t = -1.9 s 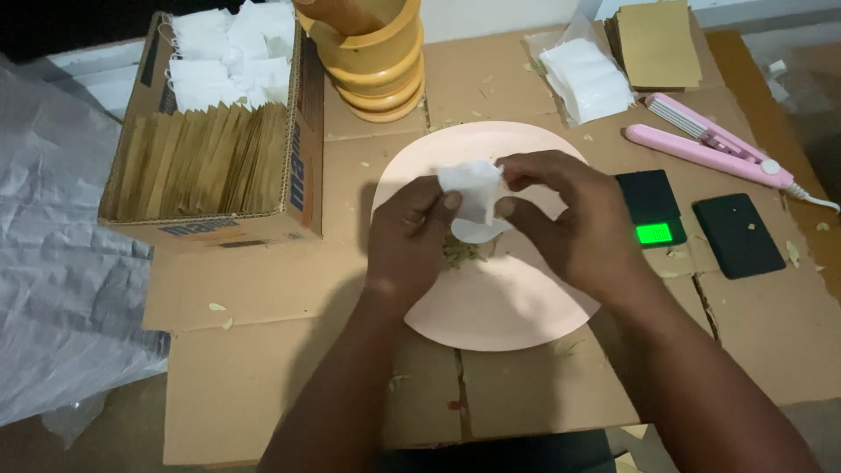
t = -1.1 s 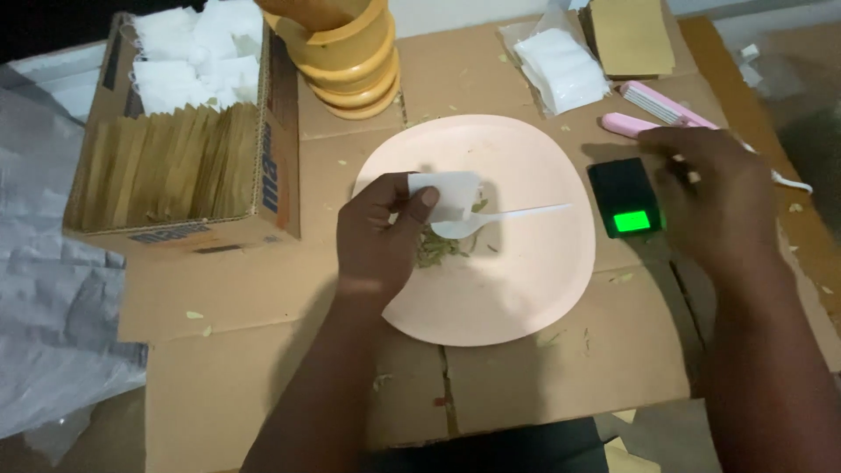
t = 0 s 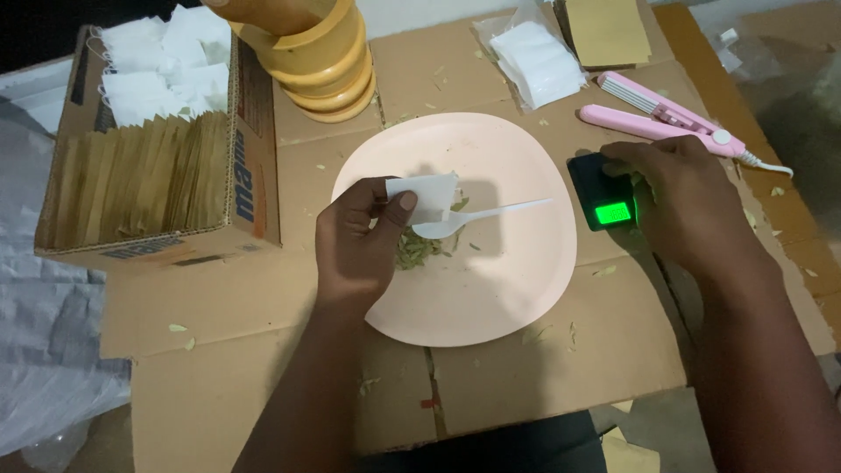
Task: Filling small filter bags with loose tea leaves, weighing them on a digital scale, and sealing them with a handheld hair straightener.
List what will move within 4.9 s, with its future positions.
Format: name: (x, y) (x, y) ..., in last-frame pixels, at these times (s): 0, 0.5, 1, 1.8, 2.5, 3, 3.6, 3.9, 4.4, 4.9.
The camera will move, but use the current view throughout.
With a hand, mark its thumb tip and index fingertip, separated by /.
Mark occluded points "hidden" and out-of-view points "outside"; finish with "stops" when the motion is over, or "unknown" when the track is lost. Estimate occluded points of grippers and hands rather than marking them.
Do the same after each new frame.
white filter tea bag: (423, 198) (423, 200) (420, 198) (422, 199) (426, 201) (433, 208) (625, 143) (614, 158) (600, 164) (600, 165)
left hand: (407, 196)/(412, 195) (407, 198)/(413, 191) (407, 197)/(412, 185) (409, 198)/(413, 188) (412, 200)/(414, 206) (424, 198)/(430, 195) (414, 199)/(420, 192) stops
right hand: (650, 192)/(609, 154) (647, 204)/(609, 154) (679, 194)/(654, 174) (638, 223)/(642, 204) (650, 201)/(648, 174) (477, 202)/(465, 199) (656, 126)/(659, 123) (639, 143)/(642, 152) (639, 146)/(625, 136) (701, 125)/(695, 114)

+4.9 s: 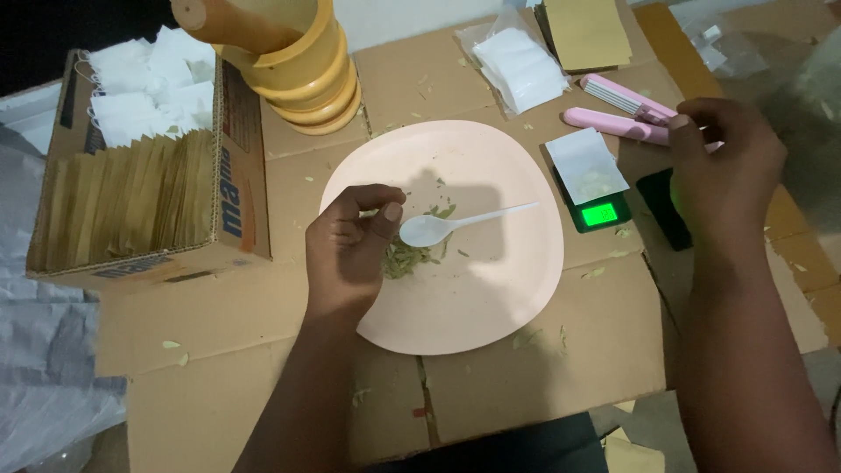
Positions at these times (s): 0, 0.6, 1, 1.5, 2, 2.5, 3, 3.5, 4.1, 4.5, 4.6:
white filter tea bag: (586, 166) (586, 166) (586, 166) (586, 166) (586, 166) (586, 166) (585, 170) (519, 153) (428, 214) (413, 207) (410, 205)
left hand: (395, 207)/(399, 198) (396, 208)/(399, 198) (397, 208)/(401, 201) (397, 208)/(401, 201) (399, 210)/(402, 200) (401, 209)/(404, 200) (398, 209)/(403, 201) (425, 226)/(423, 196) (414, 219)/(416, 205) (399, 211)/(400, 199) (397, 209)/(398, 199)
right hand: (683, 122)/(677, 112) (684, 123)/(676, 111) (684, 122)/(677, 112) (686, 124)/(677, 114) (686, 122)/(675, 113) (595, 125)/(583, 110) (569, 133)/(563, 132) (538, 113)/(541, 130) (569, 117)/(588, 88) (656, 144)/(657, 124) (660, 139)/(662, 124)

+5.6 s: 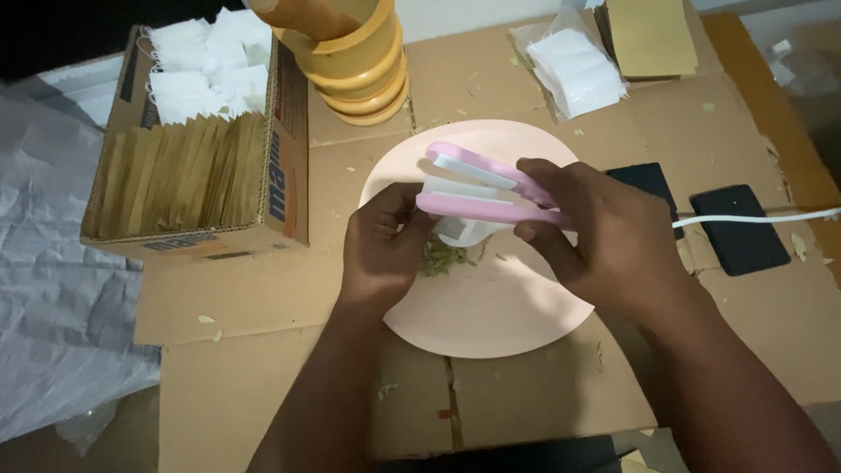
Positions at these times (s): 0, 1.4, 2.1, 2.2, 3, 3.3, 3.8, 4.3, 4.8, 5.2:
white filter tea bag: (460, 214) (469, 223) (471, 225) (471, 225) (459, 231) (458, 231) (465, 235) (469, 238) stops
pink hair straightener: (506, 194) (509, 199) (511, 198) (512, 199) (496, 211) (493, 211) (499, 216) (500, 219) (505, 215) (508, 213)
left hand: (432, 206)/(444, 195) (442, 211)/(447, 202) (447, 211)/(455, 190) (445, 213)/(454, 197) (440, 215)/(433, 185) (438, 213)/(433, 189) (448, 221)/(441, 194) (455, 226)/(449, 196) (456, 220)/(461, 209) (456, 220)/(459, 217)
right hand: (524, 220)/(527, 167) (524, 221)/(522, 179) (526, 216)/(523, 184) (527, 214)/(524, 186) (511, 230)/(512, 190) (509, 224)/(508, 189) (499, 233)/(505, 193) (496, 232)/(505, 204) (506, 226)/(513, 200) (508, 223)/(515, 199)

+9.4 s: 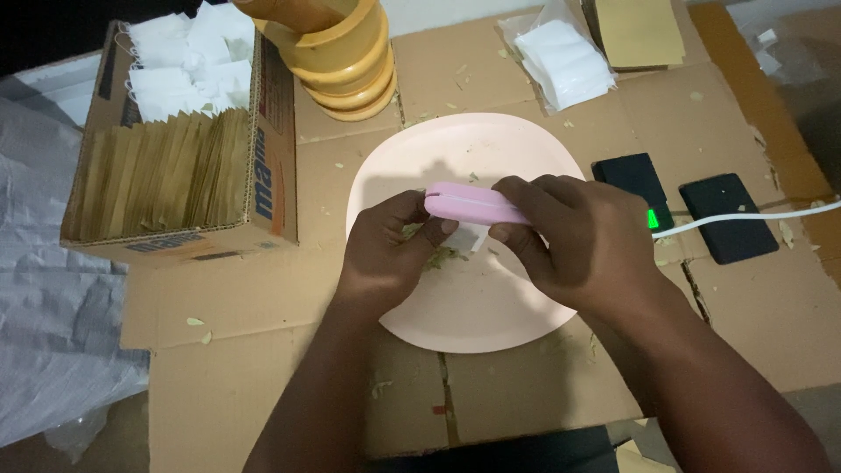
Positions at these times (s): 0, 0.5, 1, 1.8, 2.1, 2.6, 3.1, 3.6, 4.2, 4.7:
white filter tea bag: (465, 231) (464, 232) (465, 232) (465, 233) (464, 217) (455, 212) (440, 215) (395, 334) (389, 326) (388, 331)
pink hair straightener: (497, 205) (497, 205) (497, 206) (498, 205) (608, 119) (671, 126) (671, 124) (674, 140) stops
brown paper envelope: (640, 30) (640, 30) (640, 30) (640, 30) (640, 30) (640, 30) (640, 30) (640, 30) (641, 13) outside
left hand: (451, 219)/(456, 214) (450, 218)/(457, 210) (451, 219)/(455, 213) (449, 218)/(455, 205) (447, 215)/(454, 211) (439, 207)/(443, 211) (420, 213)/(410, 225) (378, 333)/(384, 335) (369, 333)/(373, 321) (325, 308)/(315, 288)
right hand: (497, 222)/(504, 192) (499, 218)/(505, 193) (499, 219)/(504, 193) (501, 224)/(499, 181) (599, 156)/(616, 90) (653, 143)/(676, 130) (658, 128)/(677, 133) (674, 102)/(677, 78) (621, 69)/(651, 83) (713, 11)/outside

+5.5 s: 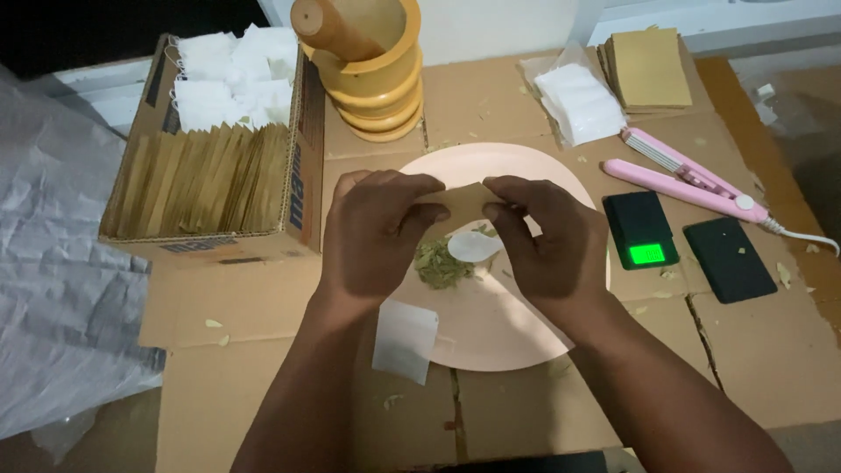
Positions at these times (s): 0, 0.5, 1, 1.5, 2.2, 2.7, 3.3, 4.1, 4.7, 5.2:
brown paper envelope: (460, 204) (464, 216) (462, 219) (464, 217) (456, 221) (455, 224) (452, 224) (456, 232) (470, 212) (472, 216)
left hand: (442, 198)/(441, 181) (459, 218)/(453, 182) (451, 218)/(450, 200) (455, 217)/(457, 192) (461, 220)/(459, 198) (459, 216)/(456, 199) (452, 206)/(447, 190) (450, 206)/(451, 192) (464, 216)/(462, 201) (442, 214)/(454, 200)
right hand: (488, 204)/(493, 184) (486, 212)/(496, 191) (482, 218)/(491, 196) (482, 217)/(496, 190) (488, 217)/(490, 223) (488, 219)/(477, 240) (482, 213)/(480, 232) (480, 216)/(474, 222) (484, 212)/(485, 214) (495, 202)/(501, 209)

